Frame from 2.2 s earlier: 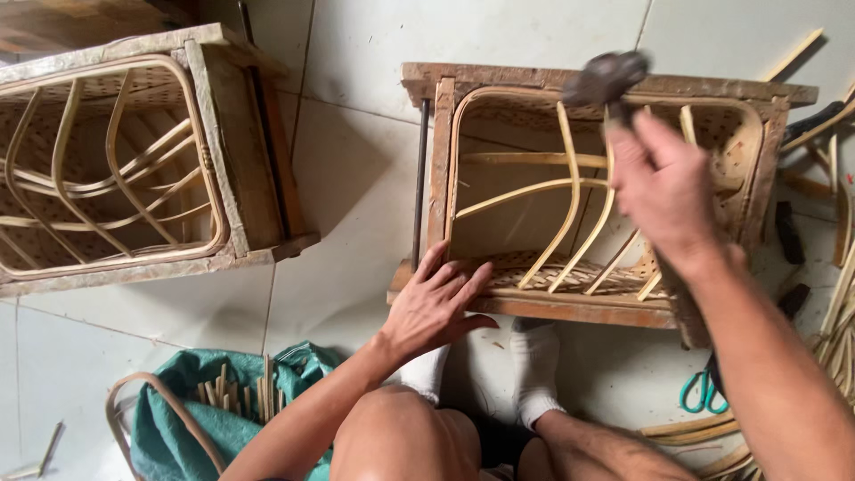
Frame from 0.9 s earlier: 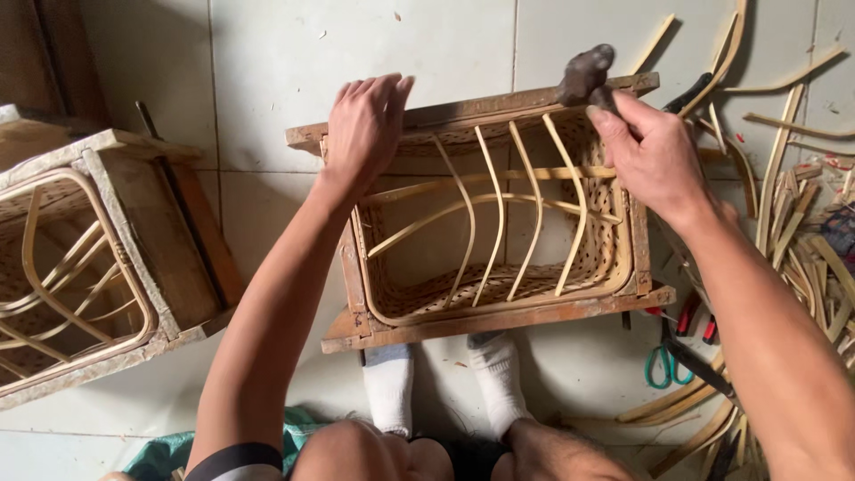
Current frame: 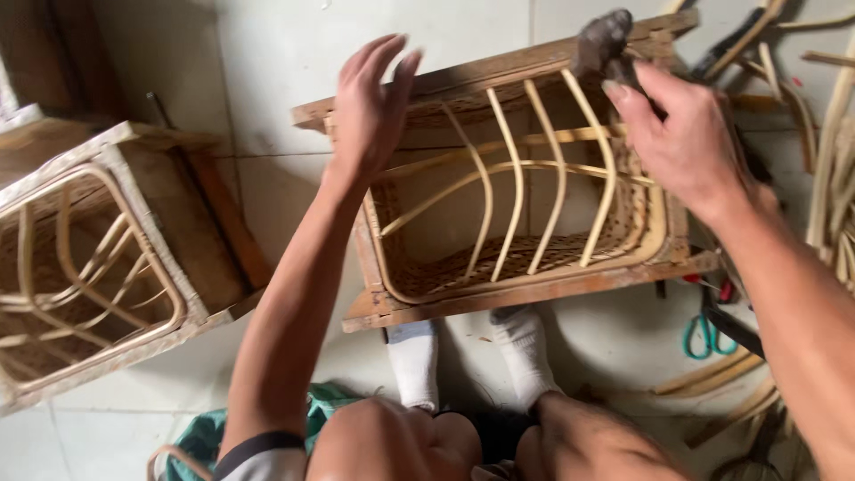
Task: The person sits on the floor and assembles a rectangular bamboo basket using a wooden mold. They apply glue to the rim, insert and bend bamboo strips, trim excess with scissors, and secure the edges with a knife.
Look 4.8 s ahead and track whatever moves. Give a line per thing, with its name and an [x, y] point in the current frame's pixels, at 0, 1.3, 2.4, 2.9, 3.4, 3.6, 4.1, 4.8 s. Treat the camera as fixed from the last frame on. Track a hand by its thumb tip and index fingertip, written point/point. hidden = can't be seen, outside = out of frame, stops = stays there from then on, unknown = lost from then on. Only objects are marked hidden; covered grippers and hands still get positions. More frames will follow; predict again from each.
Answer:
wooden mold with woven bamboo basket: [510, 180] [496, 184] [457, 89] [411, 113] [416, 120] [421, 126] [421, 148] [414, 148]
ball-peen hammer: [619, 69] [595, 349] [605, 336] [605, 336] [604, 338] [610, 333] [613, 327] [613, 322]
left hand: [416, 59]/[404, 40] [429, 330]/[458, 310] [434, 244]/[377, 197] [324, 230]/[289, 176] [348, 252]/[302, 220] [347, 255]/[308, 215] [329, 265]/[282, 239] [323, 240]/[294, 245]
right hand: [624, 86]/[629, 105] [590, 363]/[608, 350] [673, 87]/[692, 50] [571, 250]/[579, 222] [583, 354]/[616, 333] [587, 344]/[612, 333] [592, 344]/[620, 338] [593, 329]/[618, 315]

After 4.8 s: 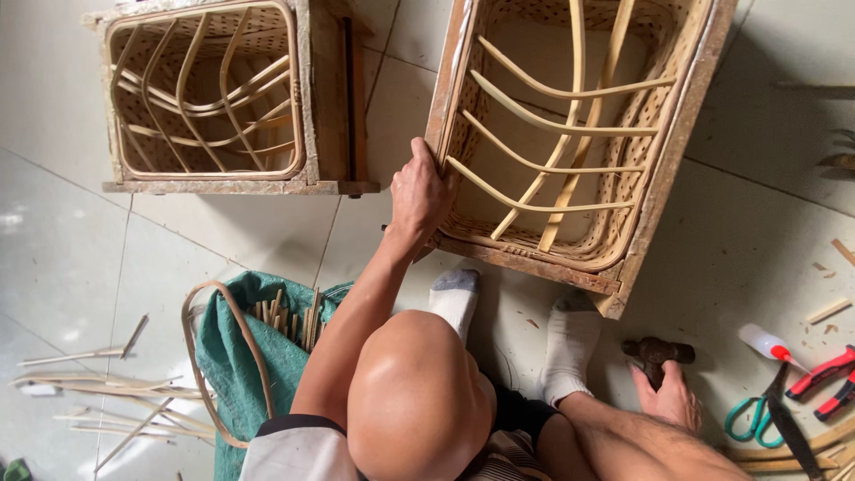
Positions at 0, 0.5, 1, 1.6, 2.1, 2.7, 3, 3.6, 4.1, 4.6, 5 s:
wooden mold with woven bamboo basket: [568, 120] [572, 125] [548, 132] [560, 125] [585, 120] [566, 105] [564, 109] [566, 111] [568, 115] [580, 121] [571, 114]
ball-peen hammer: [655, 370] [654, 374] [659, 391] [667, 383] stops
red and black pliers: [828, 378] [828, 378] [828, 378] outside [793, 333] [515, 167] [514, 166] [508, 163] [813, 234] [709, 278] [696, 282]
left hand: [452, 164]/[427, 157] [446, 176]/[425, 152] [451, 183]/[433, 170] [448, 193]/[442, 169] [454, 181]/[445, 146] [453, 172]/[445, 143] [454, 171]/[446, 142] [450, 175]/[447, 147] [435, 211]/[435, 187] [438, 222]/[435, 186] [434, 213]/[430, 183]
right hand: [632, 368]/[659, 368] [630, 375]/[648, 377] [652, 396]/[667, 398] [784, 350]/[815, 344] [739, 333]/[729, 298] [538, 202]/[566, 204] [542, 198]/[562, 194] [543, 191]/[566, 200] [775, 249]/[765, 274] [699, 315]/[702, 322] [754, 356]/[829, 374]

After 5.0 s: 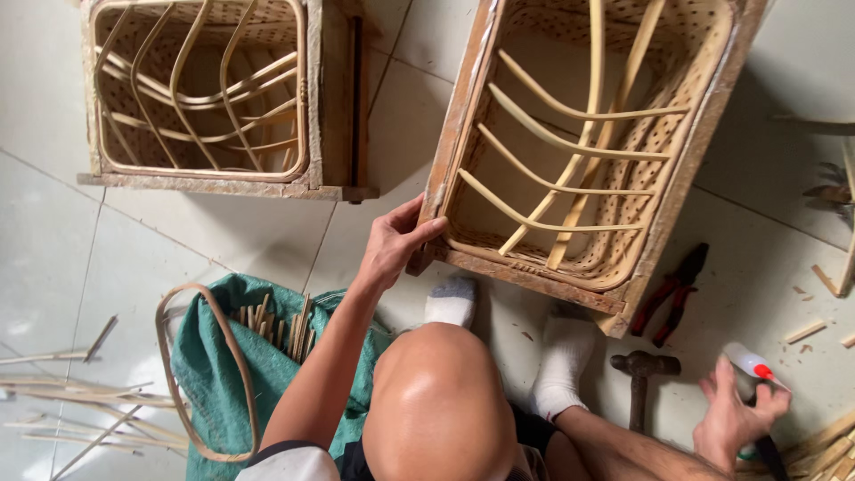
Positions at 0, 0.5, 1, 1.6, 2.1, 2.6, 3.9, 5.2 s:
wooden mold with woven bamboo basket: [581, 134] [583, 132] [588, 137] [568, 141] [561, 128] [580, 133] [595, 122] [593, 115]
red and black pliers: [672, 294] [672, 294] [672, 294] [672, 294] [672, 294] [672, 294] [568, 40] [540, 71]
small glue bottle with red cap: [748, 362] [759, 360] [753, 321] [739, 84] outside [757, 170] hidden hidden
left hand: [441, 222]/[435, 190] [440, 219]/[432, 191] [497, 58]/[485, 49] [511, 25]/outside [506, 30]/[468, 11] [511, 44]/[504, 42] [501, 51]/[487, 26] [488, 109]/[473, 80]
right hand: [719, 366]/[782, 382] [741, 339]/[768, 338] [732, 311]/[758, 310] [722, 130]/[758, 93] outside [726, 181]/[746, 170] [602, 81]/[581, 76] [574, 122]/[567, 125]

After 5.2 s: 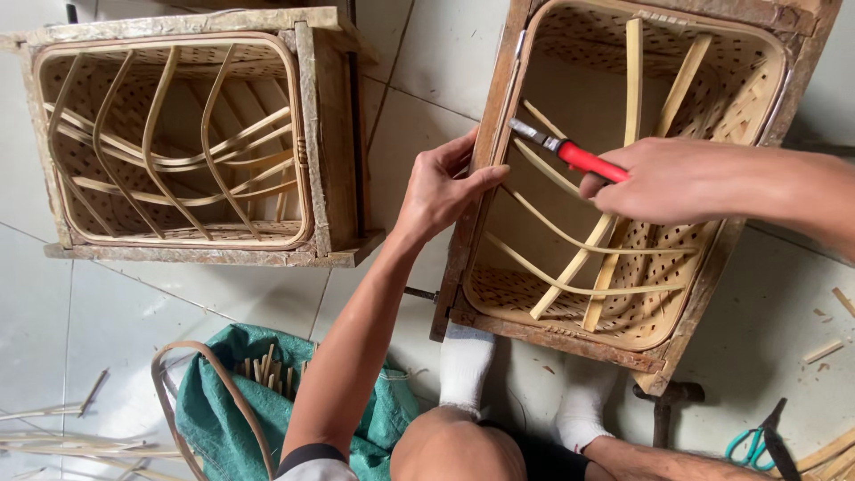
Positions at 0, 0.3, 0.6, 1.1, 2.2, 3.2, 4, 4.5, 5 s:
wooden mold with woven bamboo basket: [621, 180] [617, 185] [622, 195] [629, 190] [612, 184] [596, 173] [605, 174] [601, 180] [600, 182]
red and black pliers: [572, 154] [560, 154] [577, 161] [776, 341] [725, 322] stops
small glue bottle with red cap: hidden hidden hidden [788, 189] [841, 139] [650, 3] [695, 8] [719, 19] [760, 31]
left hand: [503, 171]/[481, 127] [501, 178]/[479, 133] [488, 190]/[479, 149] [471, 288]/[451, 250] [482, 173]/[453, 132] [522, 51]/[491, 22] [524, 55]/[494, 22] [523, 56]/[497, 25] [525, 57]/[497, 14]
right hand: [604, 199]/[590, 187] [604, 191]/[623, 202] [613, 205]/[636, 212] [751, 358]/[751, 374] [804, 162]/[847, 137] [651, 27]/outside [685, 29]/outside [718, 35]/[742, 13] [766, 42]/[786, 18]

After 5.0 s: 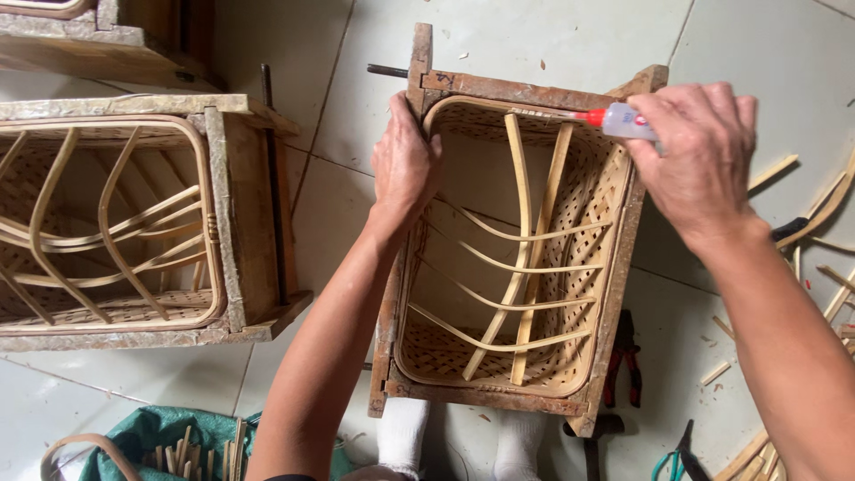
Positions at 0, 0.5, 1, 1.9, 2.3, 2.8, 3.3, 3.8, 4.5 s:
small glue bottle with red cap: [623, 120] [638, 127] [701, 172] [636, 239] [626, 278] [608, 323] [601, 383] [600, 368] [591, 398]
left hand: [434, 133]/[404, 96] [432, 133]/[404, 95] [434, 136]/[411, 95] [441, 173]/[392, 127] [437, 169]/[384, 123] [417, 182]/[372, 144] [399, 218]/[365, 184] [400, 223]/[364, 189] [389, 262]/[361, 230]
right hand: [628, 130]/[639, 113] [637, 136]/[651, 119] [675, 187]/[703, 166] [636, 235]/[633, 252] [630, 275]/[625, 289] [606, 326]/[601, 331] [600, 380]/[595, 380] [596, 370]/[592, 376] [589, 399]/[585, 401]

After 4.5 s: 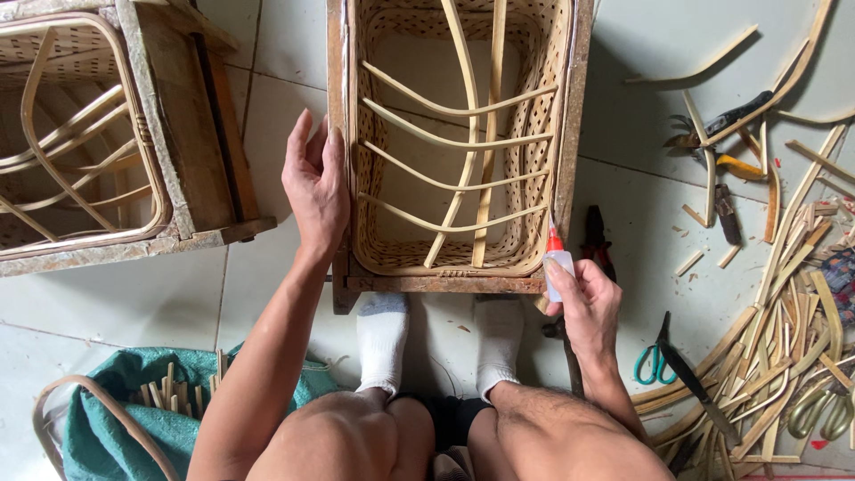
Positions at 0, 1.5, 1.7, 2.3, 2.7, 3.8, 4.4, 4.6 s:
small glue bottle with red cap: [558, 270] [556, 287] [548, 286] [504, 283] [497, 282] [450, 271] [333, 185] [331, 190]
left hand: [333, 137]/[305, 114] [374, 272]/[338, 224] [377, 271]/[339, 224] [377, 276]/[338, 222] [373, 276]/[337, 222] [365, 274]/[334, 225] [355, 264]/[334, 229] [355, 264]/[334, 228]
right hand: [554, 266]/[553, 275] [562, 299]/[562, 271] [552, 303]/[553, 270] [514, 299]/[509, 265] [503, 301]/[499, 264] [461, 288]/[451, 250] [349, 172]/[322, 163] [346, 176]/[316, 167]

